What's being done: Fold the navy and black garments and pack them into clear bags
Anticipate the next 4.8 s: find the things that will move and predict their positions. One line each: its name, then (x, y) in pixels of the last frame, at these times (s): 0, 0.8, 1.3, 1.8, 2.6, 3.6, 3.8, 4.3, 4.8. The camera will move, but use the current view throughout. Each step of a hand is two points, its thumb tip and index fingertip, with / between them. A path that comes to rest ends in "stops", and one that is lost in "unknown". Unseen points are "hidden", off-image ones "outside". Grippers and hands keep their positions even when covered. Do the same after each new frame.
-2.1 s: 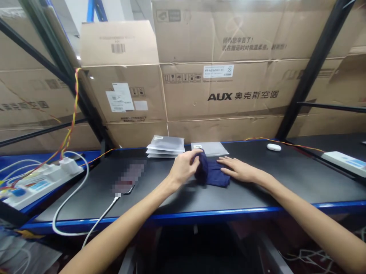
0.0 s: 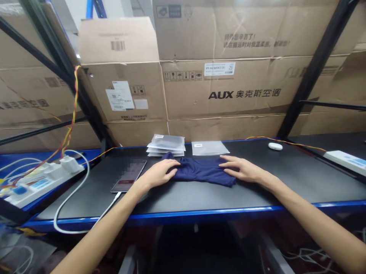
navy garment: (200, 170) (199, 170) (197, 183) (200, 183) (200, 181) (200, 185) stops
left hand: (174, 170)/(181, 165) (171, 177)/(173, 178) (168, 210)/(171, 207) (185, 177)/(189, 169) (186, 154)/(187, 152) (194, 182)/(196, 166) (193, 178)/(195, 166) (178, 148)/(178, 140) (169, 146)/(176, 140)
right hand: (225, 171)/(219, 167) (235, 175)/(234, 177) (244, 201)/(235, 198) (222, 175)/(215, 168) (218, 150)/(217, 153) (206, 179)/(199, 166) unknown

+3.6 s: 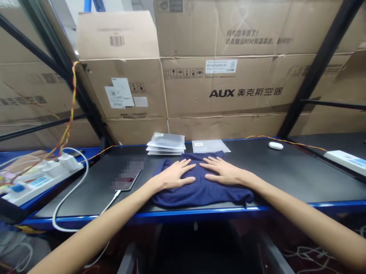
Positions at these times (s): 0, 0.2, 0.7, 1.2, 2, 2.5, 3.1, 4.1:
clear bag with white label: (169, 139) (169, 139) (169, 140) (170, 140) (192, 162) (189, 163) (194, 160) (196, 161)
left hand: (194, 181)/(196, 165) (193, 177)/(195, 165) (177, 147)/(178, 139) (169, 145)/(175, 139) (185, 171)/(199, 165) (162, 173)/(182, 165) (171, 171)/(182, 167) (171, 169)/(172, 171)

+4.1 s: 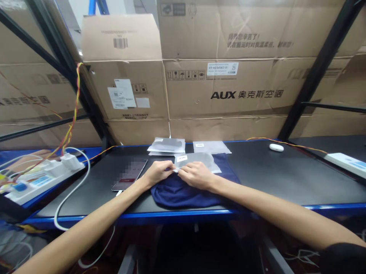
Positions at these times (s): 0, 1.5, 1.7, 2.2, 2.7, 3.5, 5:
black garment: hidden hidden hidden (194, 167) (195, 167) (191, 164) (197, 185)
clear bag with white label: (197, 161) (192, 160) (192, 161) (193, 160) (193, 160) (194, 160) (202, 147)
left hand: (172, 169)/(174, 171) (167, 173)/(178, 170) (183, 177)/(190, 171) (186, 168)/(191, 162) (188, 168)/(193, 164) (191, 167)/(192, 166) (175, 188)/(195, 188)
right hand: (181, 174)/(183, 175) (214, 169)/(216, 171) (213, 170)/(214, 172) (212, 171)/(211, 173) (211, 171)/(211, 173) (211, 172)/(211, 173) (225, 149)/(216, 148)

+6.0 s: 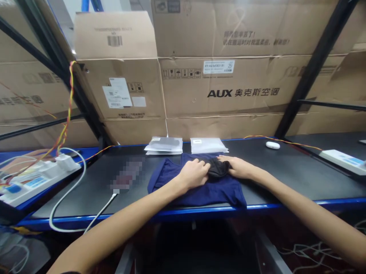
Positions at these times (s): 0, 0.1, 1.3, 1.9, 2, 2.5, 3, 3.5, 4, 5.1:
black garment: (215, 168) (215, 168) (219, 164) (221, 166) (221, 166) (208, 167) (209, 168) (210, 168) (199, 168) (196, 169)
left hand: (206, 174)/(207, 168) (206, 176)/(208, 167) (217, 163)/(216, 154) (220, 165)/(217, 165) (217, 163)/(215, 163) (188, 166)/(192, 166) (196, 162)/(201, 157) (199, 164)/(199, 163) (165, 163)/(169, 161) (171, 166)/(172, 165)
right hand: (224, 170)/(213, 163) (225, 170)/(214, 162) (228, 165)/(219, 159) (227, 167)/(219, 160) (227, 170)/(219, 159) (227, 170)/(220, 160) (227, 170)/(220, 160) (227, 170)/(220, 160) (227, 170)/(220, 160) (226, 173)/(224, 173)

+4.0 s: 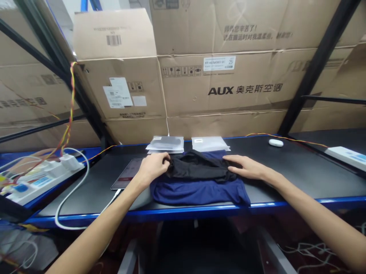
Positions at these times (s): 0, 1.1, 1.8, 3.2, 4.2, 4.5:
black garment: (200, 167) (197, 168) (196, 174) stops
left hand: (166, 161)/(170, 159) (172, 164)/(173, 164) (170, 187)/(168, 191) (192, 152)/(189, 154) (190, 153)/(185, 148) (193, 157)/(192, 151)
right hand: (229, 168)/(222, 159) (228, 171)/(226, 171) (236, 193)/(231, 195) (220, 146)/(222, 150) (221, 152)/(220, 154) (217, 150)/(215, 150)

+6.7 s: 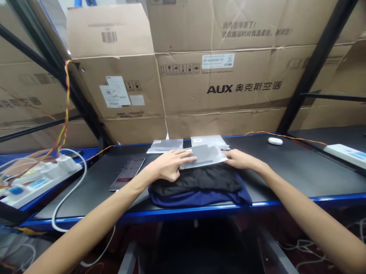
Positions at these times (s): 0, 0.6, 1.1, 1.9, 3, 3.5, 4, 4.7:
clear bag with white label: (202, 156) (203, 157) (203, 155) (204, 155) (195, 154) (196, 154) (201, 153) (200, 151)
black garment: hidden hidden hidden hidden hidden (195, 161) (198, 159) (203, 166)
left hand: (178, 169)/(197, 159) (181, 167)/(184, 168) (181, 167)/(185, 164) (181, 165)/(184, 164) (174, 158)/(178, 157) (176, 159)/(182, 159) (193, 161)/(199, 154) (182, 168)/(201, 164)
right hand: (223, 161)/(216, 162) (221, 154)/(215, 152) (189, 172)/(190, 171) (186, 169)/(187, 169) (217, 159)/(215, 161) (219, 161)/(220, 164) (215, 165)/(214, 165) (220, 161)/(221, 165)

